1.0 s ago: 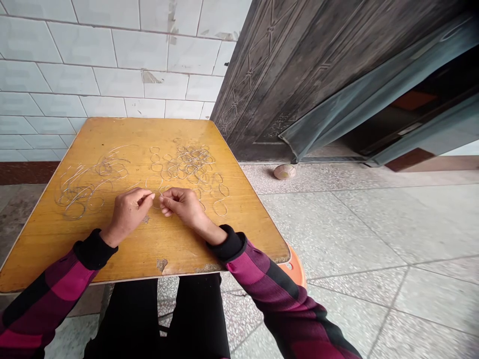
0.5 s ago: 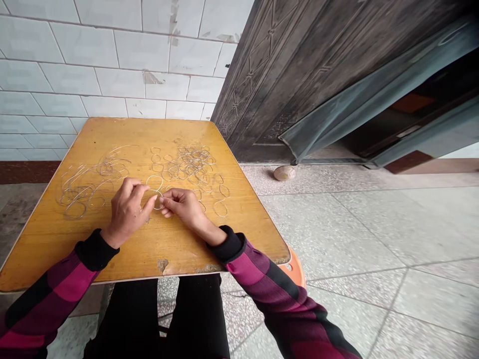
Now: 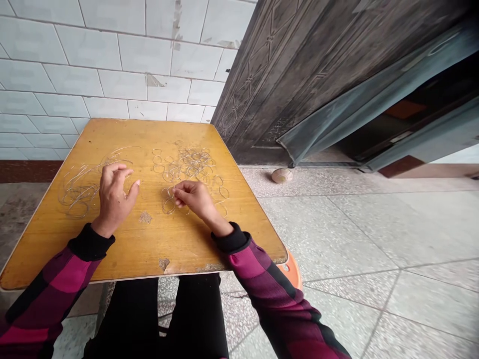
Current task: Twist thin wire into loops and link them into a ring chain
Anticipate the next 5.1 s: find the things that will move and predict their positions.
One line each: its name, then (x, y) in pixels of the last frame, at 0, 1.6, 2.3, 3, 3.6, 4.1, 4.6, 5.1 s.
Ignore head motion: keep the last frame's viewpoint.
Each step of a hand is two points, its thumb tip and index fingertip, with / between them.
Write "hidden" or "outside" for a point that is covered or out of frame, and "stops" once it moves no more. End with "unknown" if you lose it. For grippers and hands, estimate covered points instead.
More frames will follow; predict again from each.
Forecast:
thin wire figure-eight loop: hidden hidden (117, 181) (153, 199) (157, 199) (157, 200) (162, 196) (160, 202)
right hand: (172, 189)/(175, 194) (211, 231)/(204, 233) (161, 198)/(161, 203) (157, 201)/(157, 204) (160, 198)/(155, 205) (160, 198)/(159, 194) (164, 194)/(157, 190) (162, 204)/(150, 195)

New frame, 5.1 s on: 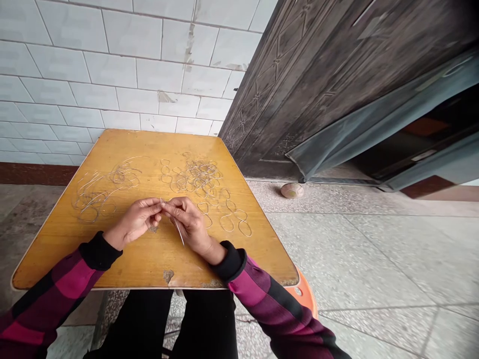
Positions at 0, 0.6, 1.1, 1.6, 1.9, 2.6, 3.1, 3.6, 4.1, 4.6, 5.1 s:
left hand: (165, 207)/(163, 208) (163, 206)/(158, 205) (159, 204)/(155, 204) (161, 203)/(160, 206) (162, 210)/(164, 214) (161, 212)/(158, 222) (160, 215)/(162, 222) (158, 217)/(164, 223) (158, 214)/(160, 222) (160, 215)/(165, 221) (166, 221)/(167, 230)
right hand: (169, 215)/(159, 205) (169, 222)/(155, 214) (164, 226)/(155, 221) (172, 225)/(169, 223) (174, 208)/(166, 202) (174, 218)/(166, 208) (172, 221)/(168, 217) (175, 223)/(169, 223) (170, 218)/(168, 224) (171, 213)/(165, 207) (173, 207)/(170, 212)

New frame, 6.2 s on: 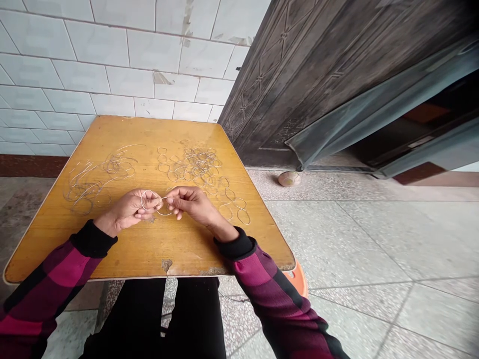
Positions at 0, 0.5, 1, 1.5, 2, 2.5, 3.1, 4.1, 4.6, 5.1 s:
thin wire figure-eight loop: (159, 201) (164, 196) (163, 194) (168, 201) (167, 205) (168, 205) (166, 203) (167, 208) (167, 205) (169, 204)
left hand: (162, 203)/(158, 208) (161, 195)/(162, 199) (164, 196)/(162, 198) (167, 204)/(163, 211) (169, 208)/(165, 215) (170, 207)/(166, 211) (165, 202)/(164, 206) (166, 210)/(165, 216) (164, 205)/(163, 210) (169, 207)/(167, 211)
right hand: (166, 201)/(166, 203) (168, 194)/(171, 199) (167, 193)/(171, 201) (174, 187)/(173, 188) (171, 192)/(173, 196) (170, 193)/(173, 197) (170, 190)/(172, 193) (170, 196)/(173, 198) (171, 190)/(173, 195) (172, 189)/(175, 194)

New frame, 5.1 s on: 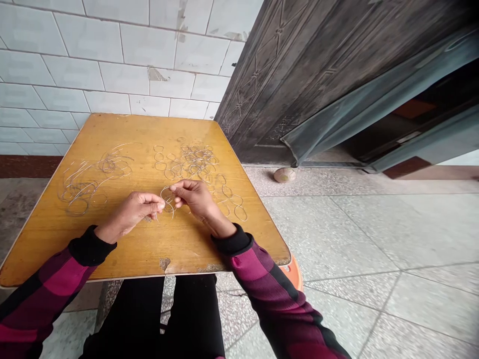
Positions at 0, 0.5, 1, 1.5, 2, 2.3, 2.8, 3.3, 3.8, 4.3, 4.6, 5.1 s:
thin wire figure-eight loop: (166, 202) (163, 199) (161, 197) (162, 192) (162, 191) (162, 190) (162, 191) (165, 198) (159, 197) stops
left hand: (165, 206)/(164, 210) (159, 199)/(160, 203) (158, 196)/(158, 194) (163, 208)/(162, 194) (163, 208)/(163, 198) (162, 208)/(163, 199) (163, 209)/(163, 204) (165, 203)/(164, 201) (160, 199)/(158, 203) (162, 201)/(159, 207) (163, 204)/(161, 204) (162, 200)/(160, 203)
right hand: (169, 188)/(172, 192) (168, 198)/(168, 199) (166, 197)/(166, 200) (166, 194)/(167, 199) (166, 195)/(167, 200) (166, 195)/(167, 200) (165, 195)/(166, 201) (166, 195)/(167, 199) (165, 203)/(163, 207) (168, 205)/(164, 210) stops

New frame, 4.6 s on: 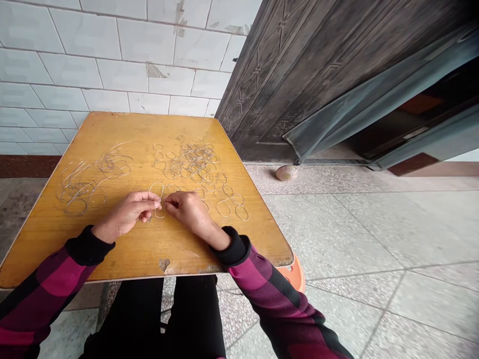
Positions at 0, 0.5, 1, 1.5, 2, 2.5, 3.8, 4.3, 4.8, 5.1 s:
thin wire figure-eight loop: (159, 200) (159, 200) (159, 199) (158, 199) (163, 206) (165, 199) (167, 205) (149, 199) stops
left hand: (161, 203)/(160, 203) (160, 199)/(159, 203) (156, 196)/(155, 199) (158, 198)/(156, 204) (164, 207)/(164, 212) (163, 203)/(157, 210) (163, 211)/(158, 219) (150, 190)/(145, 192) (153, 193)/(149, 196) (152, 193)/(147, 197)
right hand: (168, 204)/(165, 209) (167, 205)/(163, 211) (167, 196)/(170, 207) (164, 194)/(165, 198) (165, 190)/(168, 195) (168, 188)/(171, 189) (162, 196)/(163, 200) (144, 213)/(151, 188) (142, 211)/(150, 200) (145, 213)/(148, 203)

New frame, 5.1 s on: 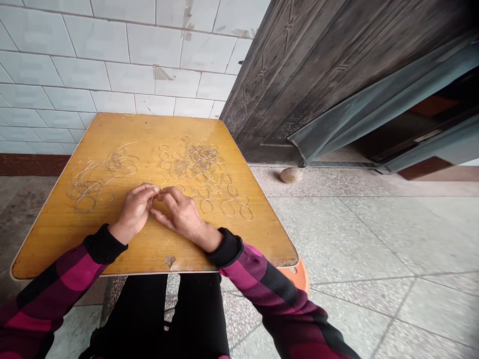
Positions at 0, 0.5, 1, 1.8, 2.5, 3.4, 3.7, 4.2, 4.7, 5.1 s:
thin wire figure-eight loop: (156, 199) (158, 201) (158, 201) (162, 198) (166, 195) (210, 226) (202, 231) (199, 226) stops
left hand: (160, 191)/(156, 195) (160, 192)/(157, 195) (160, 192)/(157, 195) (162, 191)/(160, 195) (159, 187)/(163, 189) (165, 196)/(165, 193) (166, 198)/(166, 195) (180, 225)/(189, 214) (186, 263)/(201, 236) (186, 264)/(200, 235)
right hand: (153, 210)/(156, 201) (156, 213)/(156, 202) (157, 214)/(157, 201) (165, 199)/(166, 202) (168, 200)/(169, 202) (216, 234)/(220, 243) (209, 234)/(215, 244) (199, 278)/(199, 242) (194, 286)/(196, 252) (191, 282)/(196, 251)

